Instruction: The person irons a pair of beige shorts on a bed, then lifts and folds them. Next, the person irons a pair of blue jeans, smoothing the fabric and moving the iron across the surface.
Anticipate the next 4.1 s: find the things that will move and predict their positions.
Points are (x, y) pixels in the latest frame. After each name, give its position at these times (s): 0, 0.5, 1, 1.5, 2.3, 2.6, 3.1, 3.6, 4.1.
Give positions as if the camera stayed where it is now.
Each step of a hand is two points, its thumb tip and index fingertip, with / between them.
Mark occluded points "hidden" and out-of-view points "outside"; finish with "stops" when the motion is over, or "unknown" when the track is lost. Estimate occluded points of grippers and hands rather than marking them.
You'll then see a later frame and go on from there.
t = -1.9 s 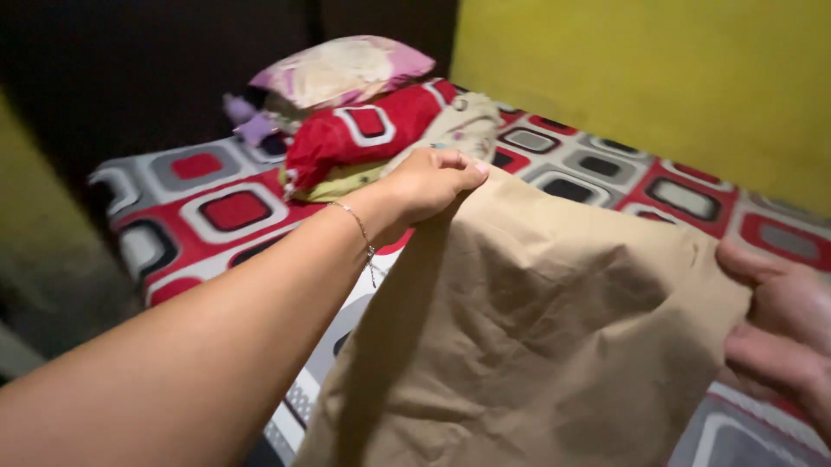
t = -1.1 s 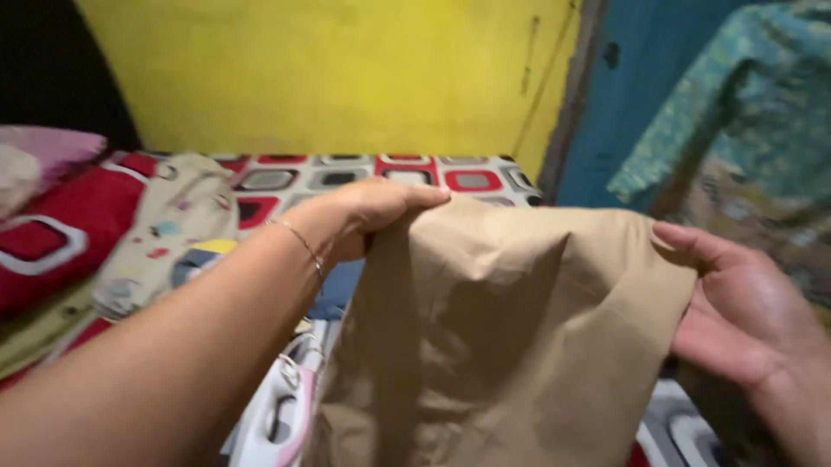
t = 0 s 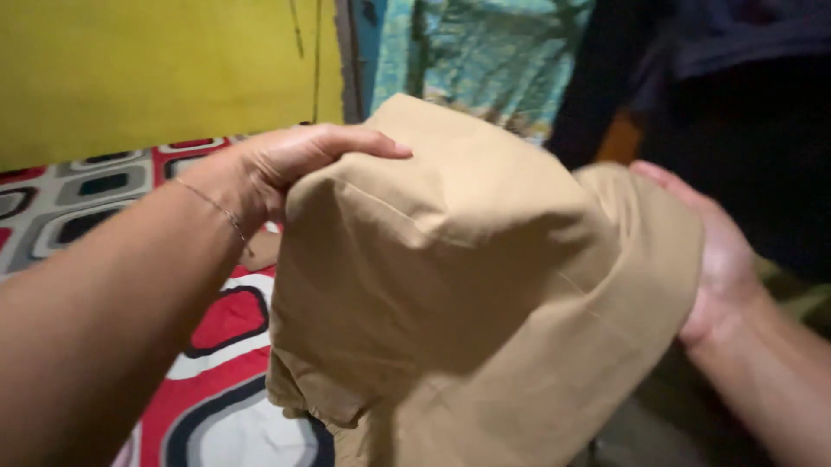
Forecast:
beige shorts: (474, 298) (672, 239) outside outside outside outside outside outside outside
left hand: (403, 152)/(421, 181) (544, 85)/(560, 102) outside outside outside outside outside outside outside
right hand: (652, 171)/(613, 174) outside outside unknown

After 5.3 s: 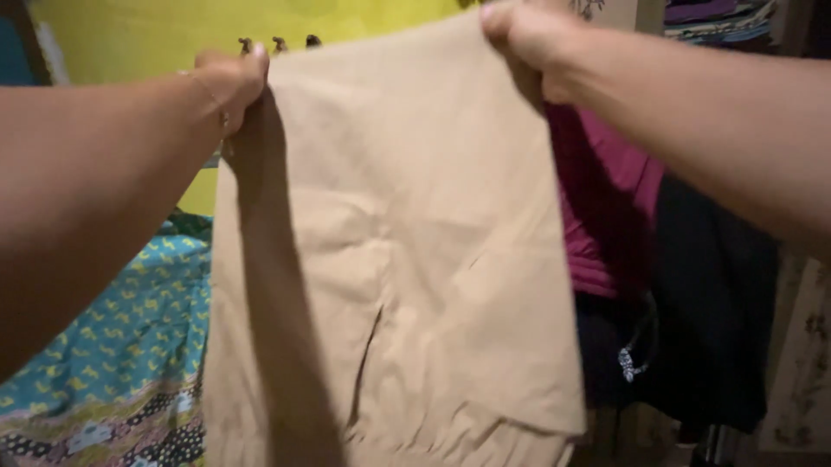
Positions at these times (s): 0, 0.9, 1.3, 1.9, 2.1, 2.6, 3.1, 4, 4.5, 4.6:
beige shorts: (396, 246) (399, 276) (386, 277) (389, 283) (399, 284) (392, 298) (328, 396) (328, 396) hidden hidden
left hand: (263, 60)/(240, 85) (283, 143)/(266, 146) (270, 122)/(253, 128) (280, 137)/(264, 133) (322, 137)/(298, 118) (366, 252)/(318, 180) (275, 433)/(162, 361) unknown
right hand: (485, 38)/(482, 53) (497, 78)/(519, 95) (504, 105)/(514, 119) unknown

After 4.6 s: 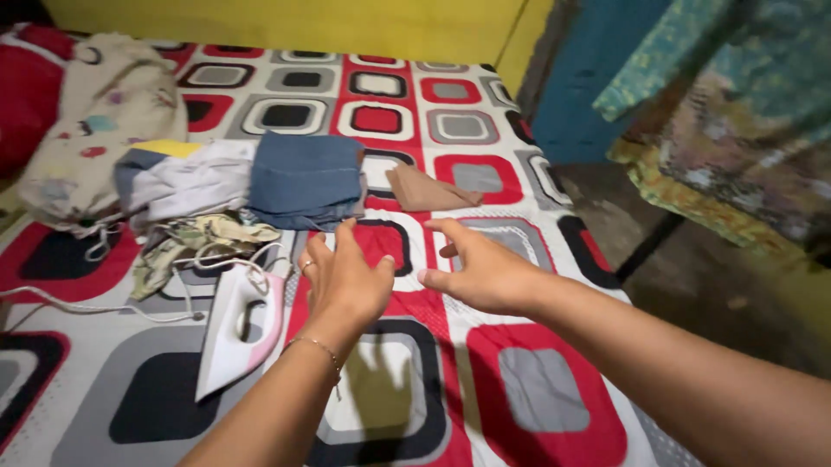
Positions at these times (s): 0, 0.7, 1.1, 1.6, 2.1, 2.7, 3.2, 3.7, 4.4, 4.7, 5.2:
blue jeans: (306, 179) (306, 179) (306, 179) (305, 179) (308, 183) (329, 188) (355, 212) (342, 225) (258, 356) (235, 449) outside
left hand: (393, 265)/(349, 222) (332, 198)/(304, 181) (332, 178)/(318, 191) (304, 211)/(302, 229) (309, 225)/(308, 228) (352, 223)/(342, 231) (370, 247)/(343, 261) (363, 248)/(362, 253) (263, 359)/(269, 353) outside outside
right hand: (423, 282)/(429, 224) (376, 205)/(377, 177) (378, 174)/(378, 160) (377, 193)/(376, 186) (382, 198)/(380, 193) (381, 190)/(388, 194) (398, 223)/(402, 235) (382, 205)/(380, 208) (305, 425)/(235, 378) outside outside

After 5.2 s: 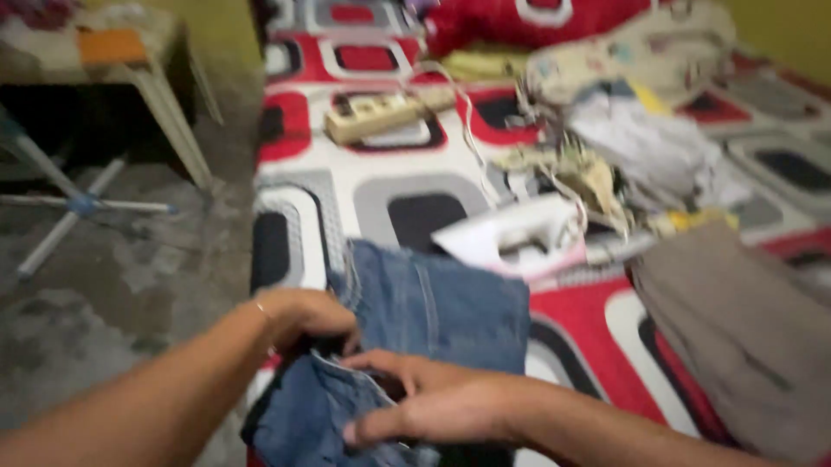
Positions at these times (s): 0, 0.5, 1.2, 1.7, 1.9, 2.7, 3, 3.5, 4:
blue jeans: (409, 331) (401, 404) (518, 265) (391, 354) (406, 438) (544, 406) (546, 413) (582, 407) (618, 429)
left hand: (349, 351)/(337, 354) (342, 354)/(346, 358) (372, 248)/(385, 209) (229, 359)/(242, 315) (243, 390)/(259, 345) (484, 351)/(488, 327) (379, 360)/(355, 323) (432, 369)/(379, 346) (543, 323)/(488, 363)
right hand: (362, 435)/(346, 380) (499, 365)/(479, 379) outside/(623, 376) (591, 355)/(558, 344) (556, 447)/(510, 431) (714, 350)/(695, 316) (749, 348)/(750, 305) outside/(472, 383) (503, 430)/(496, 386)

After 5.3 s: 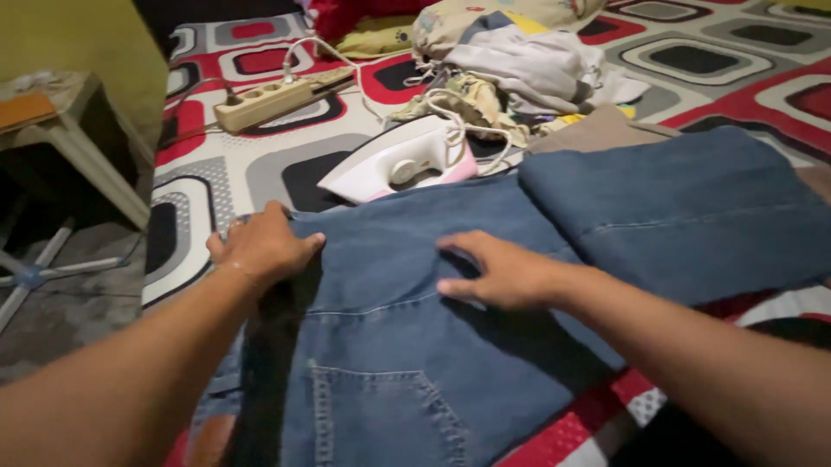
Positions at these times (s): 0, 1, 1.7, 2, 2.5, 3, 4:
blue jeans: (500, 318) (466, 298) (470, 297) (473, 306) (470, 300) (464, 301) (465, 294)
left hand: (324, 241)/(287, 217) (330, 257)/(300, 267) (317, 237)/(310, 229) (317, 245)/(299, 252) (301, 239)/(295, 249) (299, 231)/(289, 248) (276, 262)/(267, 242)
right hand: (450, 278)/(446, 235) (518, 212)/(513, 172) (515, 211)/(517, 189) (515, 205)/(514, 190) (510, 204)/(512, 188) (497, 201)/(493, 201) (497, 204)/(508, 207)

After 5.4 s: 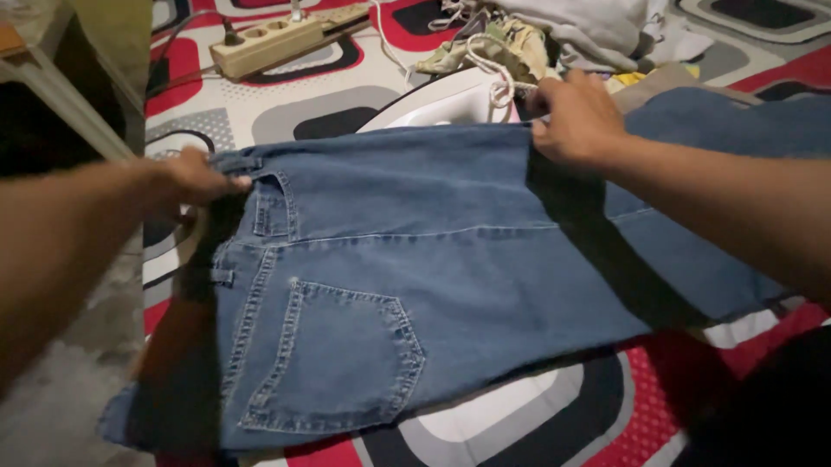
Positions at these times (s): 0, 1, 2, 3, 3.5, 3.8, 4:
blue jeans: (467, 246) (443, 259) (456, 266) (482, 316) (477, 304) (451, 281) (451, 281)
pink and white iron: (441, 104) (467, 65) (489, 180) (507, 230) (507, 230) (507, 230) (490, 221)
left hand: (249, 183)/(217, 169) (258, 208)/(203, 186) (255, 161)/(245, 187) (395, 164)/(378, 165) (390, 161)/(377, 154) (289, 151)/(272, 132) (227, 173)/(195, 184)
right hand: (534, 131)/(532, 110) (406, 128)/(435, 117) (436, 171)/(471, 133) (556, 165)/(557, 161) (551, 158)/(560, 152) (510, 134)/(516, 127) (453, 239)/(464, 197)

